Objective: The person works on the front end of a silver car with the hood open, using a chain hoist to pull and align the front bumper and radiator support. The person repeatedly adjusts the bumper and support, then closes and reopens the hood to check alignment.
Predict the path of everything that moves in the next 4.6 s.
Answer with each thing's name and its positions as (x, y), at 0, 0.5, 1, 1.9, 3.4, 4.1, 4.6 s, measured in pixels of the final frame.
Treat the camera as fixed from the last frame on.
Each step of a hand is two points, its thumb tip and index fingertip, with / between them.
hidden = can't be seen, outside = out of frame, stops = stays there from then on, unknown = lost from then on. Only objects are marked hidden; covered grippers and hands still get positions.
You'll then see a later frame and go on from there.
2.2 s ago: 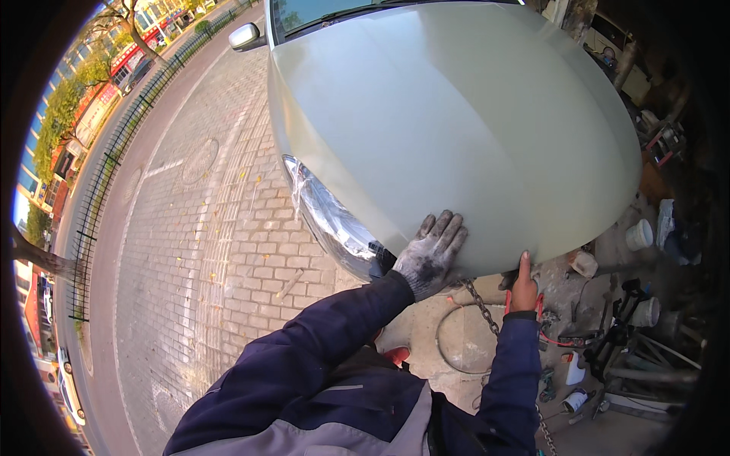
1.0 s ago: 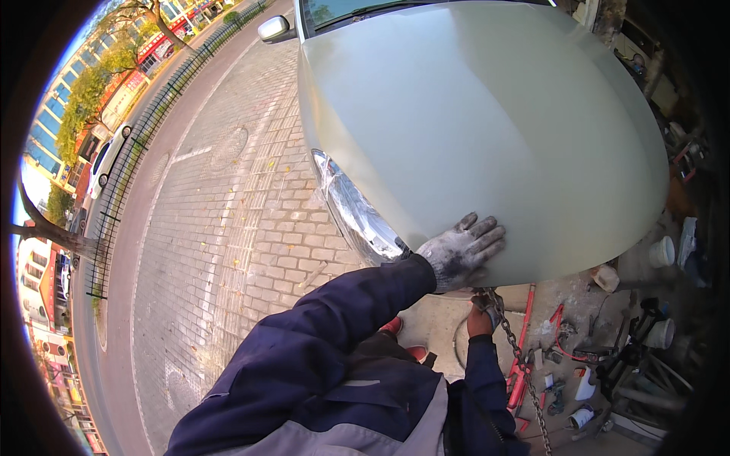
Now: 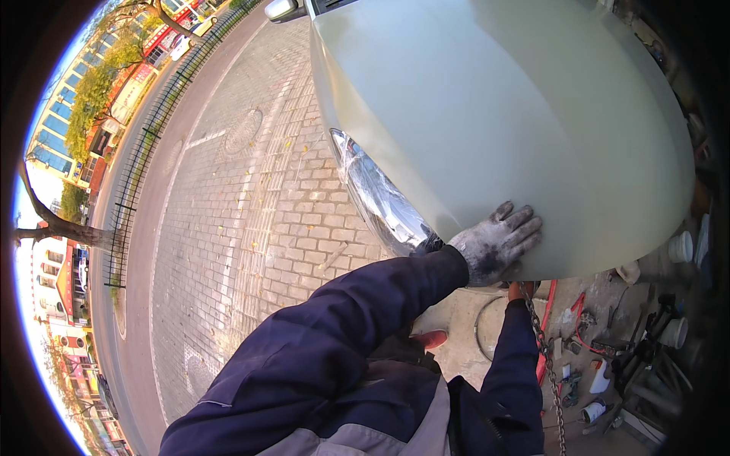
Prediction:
silver car hood: (504, 123) (496, 128) (493, 130) (493, 116) (498, 82) (648, 151) (634, 143)
left hand: (516, 268)/(538, 233) (533, 275)/(549, 236) (536, 276)/(552, 236) (533, 279)/(550, 238) (471, 261)/(478, 266) (443, 237)/(460, 203) (380, 178)/(424, 141)
right hand: (519, 261)/(524, 255) (521, 264)/(526, 258) (522, 263)/(528, 257) (517, 261)/(522, 255) (581, 285)/(577, 272) (583, 331)/(589, 320) (566, 375)/(574, 370)

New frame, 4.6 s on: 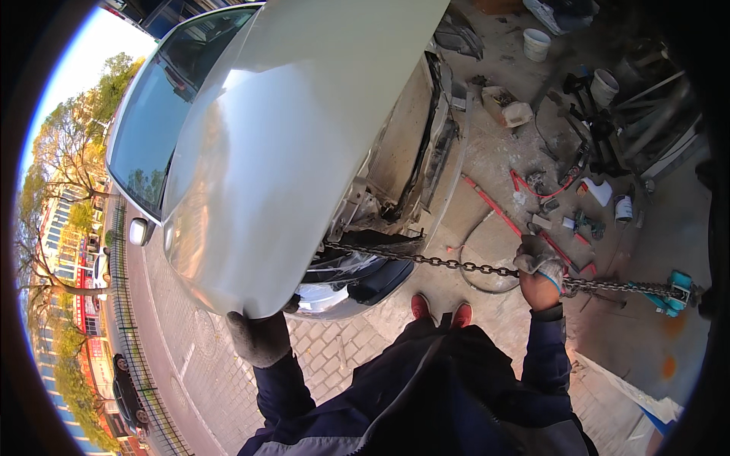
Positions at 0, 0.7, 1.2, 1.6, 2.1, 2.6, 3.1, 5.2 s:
silver car hood: (279, 142) (106, 215) stops
steel pulling chain: (496, 270) (496, 270) (496, 270) (496, 270) (496, 270) (496, 270) (496, 270) (501, 244)
left hand: (222, 318)/(234, 274) (330, 304)/(326, 296) (367, 310)/(361, 302) (378, 312)/(373, 303) (447, 324)/(442, 300) outside/(578, 430) outside/(561, 428) (296, 224)/(298, 210)
right hand: (520, 254)/(523, 242) (509, 257)/(512, 249) (509, 257)/(511, 251) (508, 258)/(511, 250) (508, 256)/(511, 251) (509, 255)/(512, 251) (509, 257)/(510, 254) (520, 242)/(536, 243)

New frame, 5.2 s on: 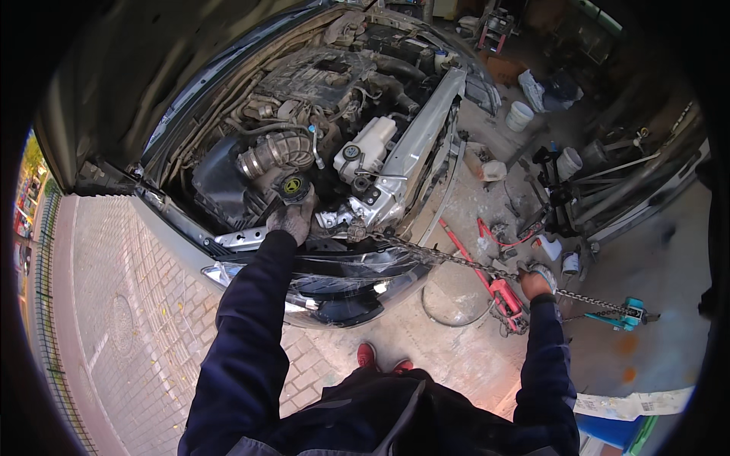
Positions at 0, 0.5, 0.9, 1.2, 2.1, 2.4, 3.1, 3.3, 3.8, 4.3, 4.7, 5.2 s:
steel pulling chain: (493, 270) (492, 274) (487, 276) (486, 275) (481, 274) (485, 275) (475, 271) (483, 273) (512, 280) (523, 298) (510, 297) (507, 293)
left hand: (308, 210)/(311, 197) (299, 209)/(300, 199) (296, 209)/(295, 200) (300, 207)/(294, 202) (298, 208)/(296, 199) (298, 208)/(295, 200) (283, 190)/(271, 195) (282, 190)/(274, 187) (297, 186)/(286, 179) (490, 256)/(474, 256) (491, 266)/(481, 264) (486, 267)/(480, 263)
right hand: (518, 265)/(527, 269) (513, 270)/(521, 272) (513, 270)/(520, 271) (515, 271)/(521, 269) (516, 268)/(522, 266) (518, 271)/(524, 265) (511, 267)/(517, 267) (521, 268)/(527, 260) (577, 347)/(576, 347) (596, 332)/(598, 329) (593, 328)/(596, 322) (604, 323)/(599, 317)

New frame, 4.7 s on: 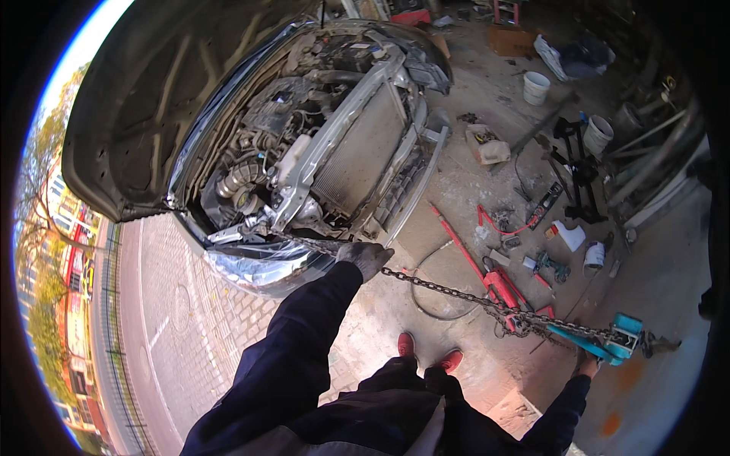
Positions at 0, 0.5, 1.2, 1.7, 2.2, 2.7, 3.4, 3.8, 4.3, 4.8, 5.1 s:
left hand: (385, 256)/(385, 253) (386, 257)/(389, 253) (387, 260)/(384, 258) (380, 261)/(385, 255) (380, 260)/(381, 256) (379, 261)/(382, 256) (388, 261)/(378, 265) (382, 262)/(383, 261) (383, 263)/(380, 263) stops
right hand: (589, 346)/(596, 337) (581, 345)/(578, 334) (570, 318)/(567, 314) (570, 327)/(565, 319) (573, 335)/(572, 327) (578, 345)/(579, 333) (578, 351)/(581, 348) (592, 359)/(592, 344) (589, 353)/(597, 349) (589, 349)/(595, 344) (591, 349)/(595, 342)

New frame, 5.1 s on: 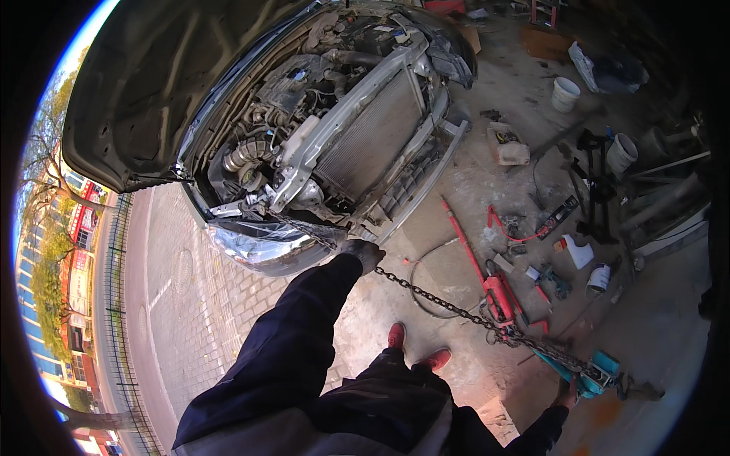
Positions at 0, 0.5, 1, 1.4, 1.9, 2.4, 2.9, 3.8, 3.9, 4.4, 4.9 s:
steel pulling chain: (439, 302) (436, 300) (436, 301) (436, 306) (437, 303) (441, 304) (388, 277) (381, 280) (377, 279) (371, 282) (384, 292)
teal lever chain hoist: (599, 373) (598, 372) (597, 373) (594, 376) (593, 373) (596, 372) (594, 372) (578, 357) stops
left hand: (380, 256)/(372, 256) (379, 257)/(374, 256) (382, 256)/(374, 259) (379, 259)/(371, 261) (380, 255)/(370, 258) (383, 255)/(374, 259) (381, 259)/(382, 251) (256, 208)/(249, 215) (256, 208)/(250, 216) (255, 205)/(251, 213) (255, 203)/(251, 206)
right hand: (576, 377)/(582, 370) (578, 376)/(583, 370) (576, 382)/(578, 373) (577, 382)/(575, 374) (579, 381)/(584, 372) (582, 388)/(576, 377) (554, 364)/(553, 363) (451, 292)/(465, 309) (450, 291)/(464, 315) (437, 298)/(453, 316) (448, 330)/(461, 327)

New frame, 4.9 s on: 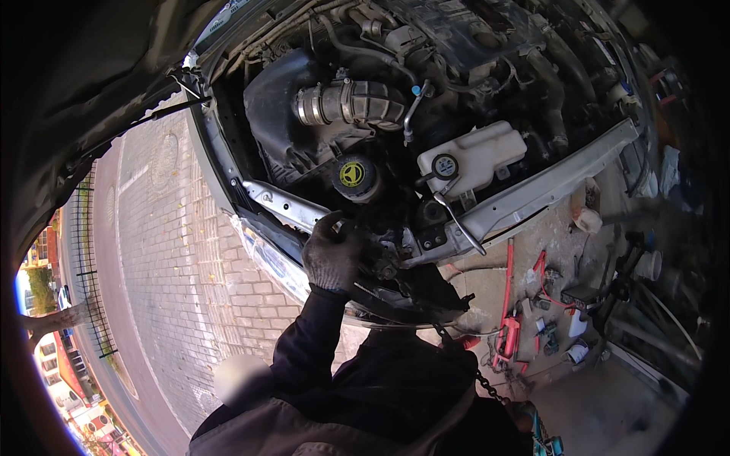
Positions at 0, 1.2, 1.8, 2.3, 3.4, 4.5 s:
steel pulling chain: (445, 335) (453, 340) (449, 347) (447, 339) (517, 407) (505, 400)
left hand: (358, 229)/(340, 217) (357, 227)/(339, 224) (350, 227)/(331, 227) (358, 231)/(349, 222) (496, 386)/(518, 373) (499, 384)/(496, 378)
right hand: (497, 408)/(505, 409) (486, 383)/(499, 392) (489, 378)/(496, 395) (484, 383)/(495, 390) (507, 373)/(506, 372) (523, 427)/(527, 427)

